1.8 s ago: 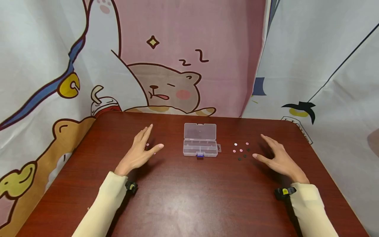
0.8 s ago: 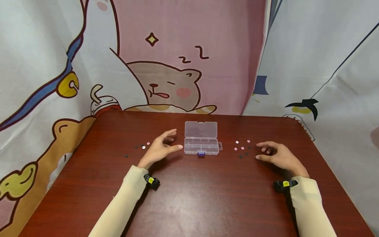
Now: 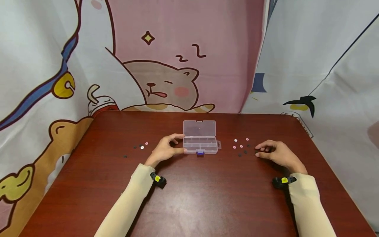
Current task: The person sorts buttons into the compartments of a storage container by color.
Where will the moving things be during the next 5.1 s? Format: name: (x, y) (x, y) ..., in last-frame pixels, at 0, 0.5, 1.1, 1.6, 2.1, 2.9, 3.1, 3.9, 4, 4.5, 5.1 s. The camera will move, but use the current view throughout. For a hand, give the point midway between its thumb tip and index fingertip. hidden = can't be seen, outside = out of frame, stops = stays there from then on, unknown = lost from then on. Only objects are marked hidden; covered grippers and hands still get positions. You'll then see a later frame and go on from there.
black button: (256, 150) (256, 150) (256, 151) (256, 151) (255, 150) (246, 145) (245, 144) (234, 144) (231, 143) (220, 138) (215, 137)
right hand: (261, 152) (261, 152) (261, 153) (261, 153) (260, 151) (251, 147) (250, 145) (238, 145) (235, 144) (226, 140) (220, 138)

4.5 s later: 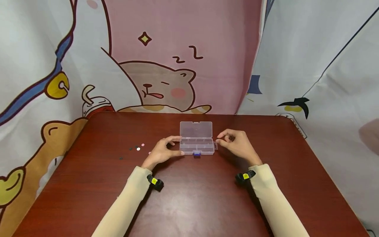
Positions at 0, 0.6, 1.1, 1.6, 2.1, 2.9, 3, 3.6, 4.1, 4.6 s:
right hand: (222, 141) (217, 139) (215, 139) (219, 138) (233, 133) (245, 136) (246, 137) (248, 140) stops

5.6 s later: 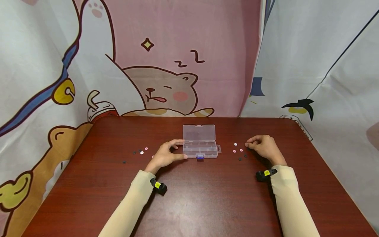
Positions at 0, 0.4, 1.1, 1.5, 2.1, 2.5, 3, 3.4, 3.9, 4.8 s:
pink button: (246, 144) (246, 144) (245, 141) (243, 138) (235, 137) (225, 139) (216, 144) (214, 146) (212, 153) (212, 153)
right hand: (252, 144) (252, 145) (251, 142) (248, 139) (240, 138) (230, 141) (221, 146) (219, 148) (222, 146) (239, 139)

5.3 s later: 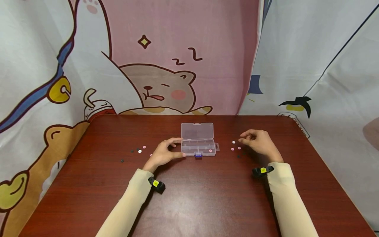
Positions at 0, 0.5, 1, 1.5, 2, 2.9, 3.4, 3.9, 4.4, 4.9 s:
black button: hidden hidden (246, 147) (246, 146) (245, 145) (239, 140) (233, 137) (225, 136) (219, 136) (213, 139)
right hand: (245, 139) (249, 145) (251, 148) (251, 148) (250, 146) (244, 142) (238, 139) (231, 137) (224, 138) (218, 141)

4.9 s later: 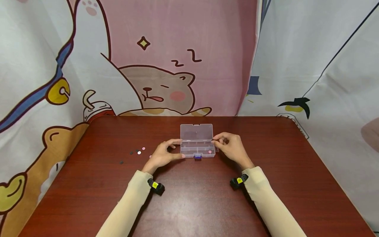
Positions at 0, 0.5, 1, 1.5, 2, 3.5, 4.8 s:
white button: hidden hidden hidden hidden hidden (232, 144) (224, 140)
right hand: (217, 142) (217, 142) (222, 139) (230, 136) (235, 139) (238, 145) (229, 142)

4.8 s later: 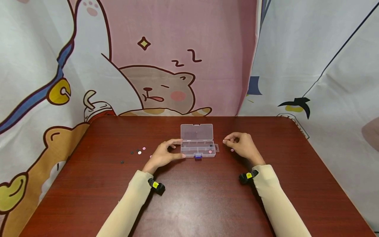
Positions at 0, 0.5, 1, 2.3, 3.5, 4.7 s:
white button: (224, 140) (218, 141) (214, 141) (195, 147) (194, 154) (194, 154)
right hand: (229, 142) (223, 142) (219, 143) (200, 148) (205, 145) (234, 141)

